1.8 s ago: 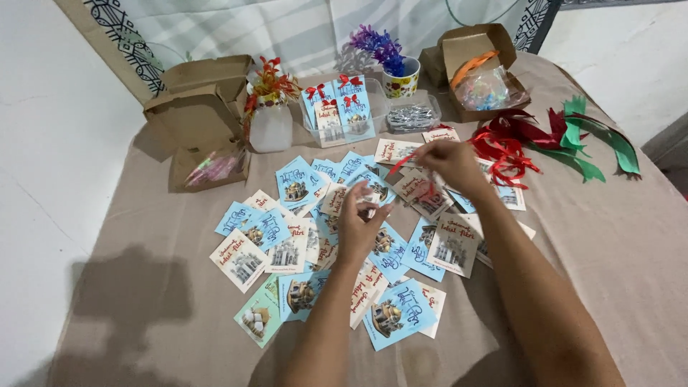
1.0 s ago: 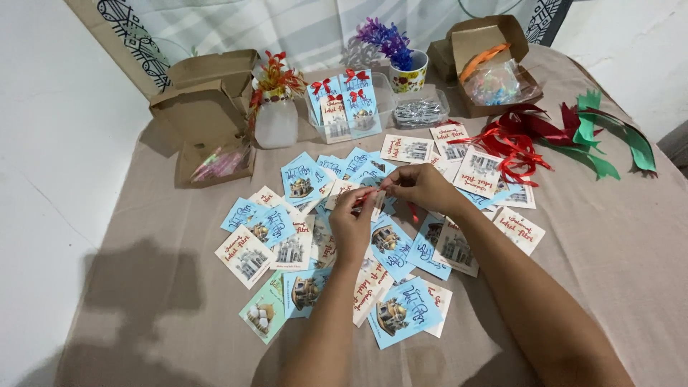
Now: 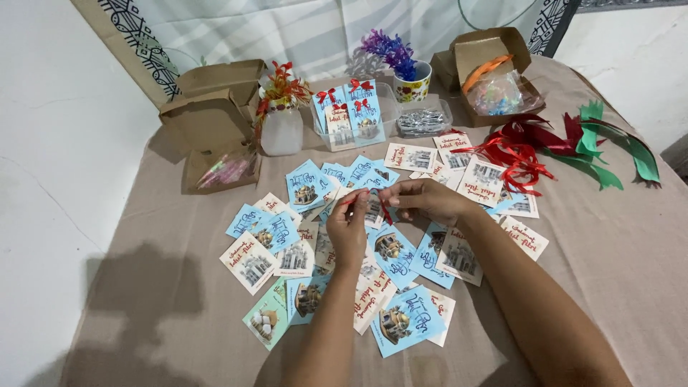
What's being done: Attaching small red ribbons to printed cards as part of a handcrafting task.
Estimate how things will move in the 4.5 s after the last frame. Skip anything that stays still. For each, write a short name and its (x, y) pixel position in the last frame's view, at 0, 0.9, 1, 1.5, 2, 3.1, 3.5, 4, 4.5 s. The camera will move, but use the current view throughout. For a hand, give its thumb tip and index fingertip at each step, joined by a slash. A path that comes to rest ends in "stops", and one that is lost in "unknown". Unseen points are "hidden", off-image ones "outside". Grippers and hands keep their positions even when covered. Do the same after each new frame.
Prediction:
short red ribbon: (377, 197) (373, 190) (376, 188) (380, 172) (370, 173) (364, 177) (362, 181) (368, 180) (374, 179)
right hand: (389, 201)/(383, 201) (404, 187)/(401, 198) (406, 185)/(403, 195) (412, 172)/(405, 171) (380, 187)/(381, 180) (390, 198)/(365, 188) (379, 194)/(373, 184) (372, 197)/(370, 193) (375, 193)/(376, 192)

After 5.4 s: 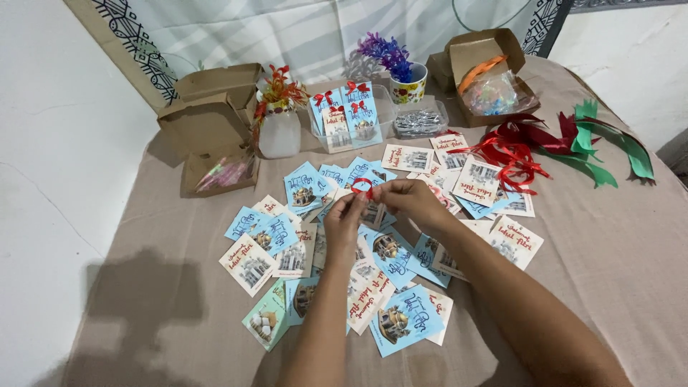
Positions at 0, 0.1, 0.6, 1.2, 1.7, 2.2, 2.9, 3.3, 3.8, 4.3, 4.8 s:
short red ribbon: (363, 187) (363, 188) (368, 187) (368, 189) (368, 190) (379, 198) (384, 197) (372, 188) (372, 188) (371, 184) (361, 167)
left hand: (364, 197)/(367, 199) (364, 196)/(366, 198) (362, 194)/(368, 197) (371, 196)/(375, 201) (370, 199)/(372, 204) (381, 207)/(382, 209) (381, 205)/(382, 206) (371, 202)/(375, 203) (372, 199)/(375, 202) (364, 199)/(367, 199) (341, 195)/(343, 194)
right hand: (374, 194)/(371, 199) (380, 190)/(374, 195) (376, 196)/(375, 193) (376, 202)/(375, 199) (385, 180)/(381, 178) (380, 187)/(377, 180) (385, 177)/(382, 181) (380, 193)/(377, 192) (377, 202)/(376, 201) (383, 199)/(386, 201) (389, 196)/(392, 192)

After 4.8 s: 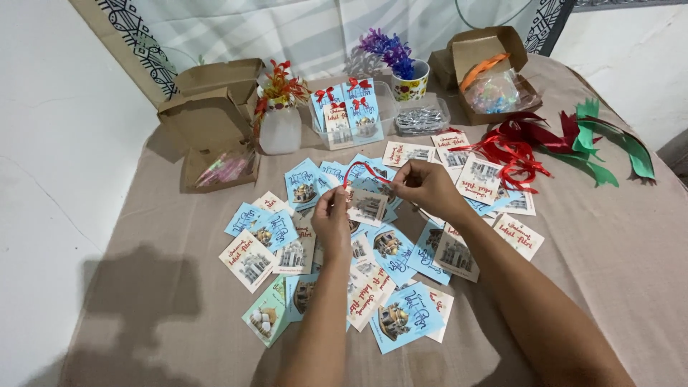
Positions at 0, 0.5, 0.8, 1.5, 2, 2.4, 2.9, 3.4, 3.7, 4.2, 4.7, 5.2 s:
short red ribbon: (362, 164) (369, 162) (378, 175) (381, 177) (384, 176) (382, 181) (380, 177) (379, 171) (379, 167) (371, 160) (366, 176) (361, 180)
left hand: (342, 192)/(344, 191) (346, 189)/(347, 188) (352, 189)/(353, 187) (364, 192)/(365, 189) (375, 198)/(371, 193) (363, 195)/(364, 191) (354, 194)/(356, 191) (352, 193)/(353, 190) (354, 193)/(355, 191) (361, 192)/(360, 187) (367, 193)/(367, 190) (364, 188)/(366, 189)
right hand: (391, 193)/(394, 189) (397, 185)/(396, 187) (393, 175)/(388, 180) (387, 179)/(383, 173) (390, 176)/(385, 171) (393, 176)/(390, 169) (400, 166)/(397, 159) (405, 159)/(408, 155) (405, 160)/(405, 151) (389, 177)/(387, 161) (378, 192)/(374, 182) (376, 194)/(366, 188)

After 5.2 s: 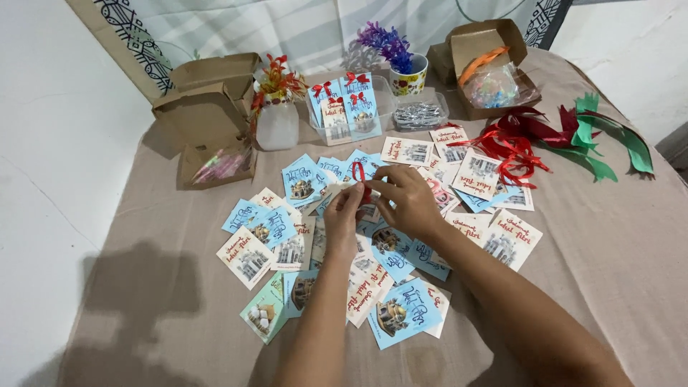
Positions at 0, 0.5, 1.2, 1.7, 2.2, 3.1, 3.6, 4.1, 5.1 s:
short red ribbon: (359, 176) (357, 182) (371, 179) (366, 178) (364, 179) (379, 190) (368, 190) (367, 191) (367, 185)
left hand: (362, 184)/(364, 185) (358, 184)/(360, 188) (374, 189)/(374, 187) (369, 190)/(369, 188) (371, 188)/(371, 190) (377, 199)/(380, 198) (374, 195)/(378, 195) (372, 195)/(375, 196) (365, 188)/(369, 194)
right hand: (375, 190)/(364, 184) (376, 183)/(365, 175) (375, 189)/(374, 185) (375, 188)/(371, 182) (374, 193)/(372, 187) (380, 181)/(377, 172) (378, 191)/(373, 184) stops

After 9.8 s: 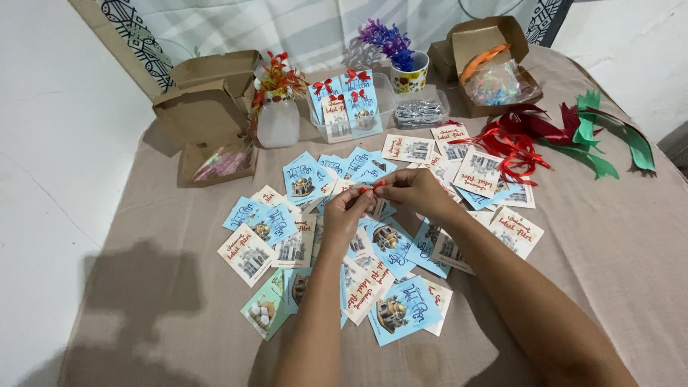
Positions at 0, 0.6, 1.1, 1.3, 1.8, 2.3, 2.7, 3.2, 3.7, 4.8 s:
right hand: (377, 192)/(374, 188) (377, 193)/(376, 192) (380, 188)/(375, 190) (383, 184)/(379, 184) (378, 193)/(375, 190) (421, 141)/(418, 144) (419, 106)/(419, 103) (409, 103)/(411, 104) (416, 97)/(418, 105) (423, 99)/(421, 98)

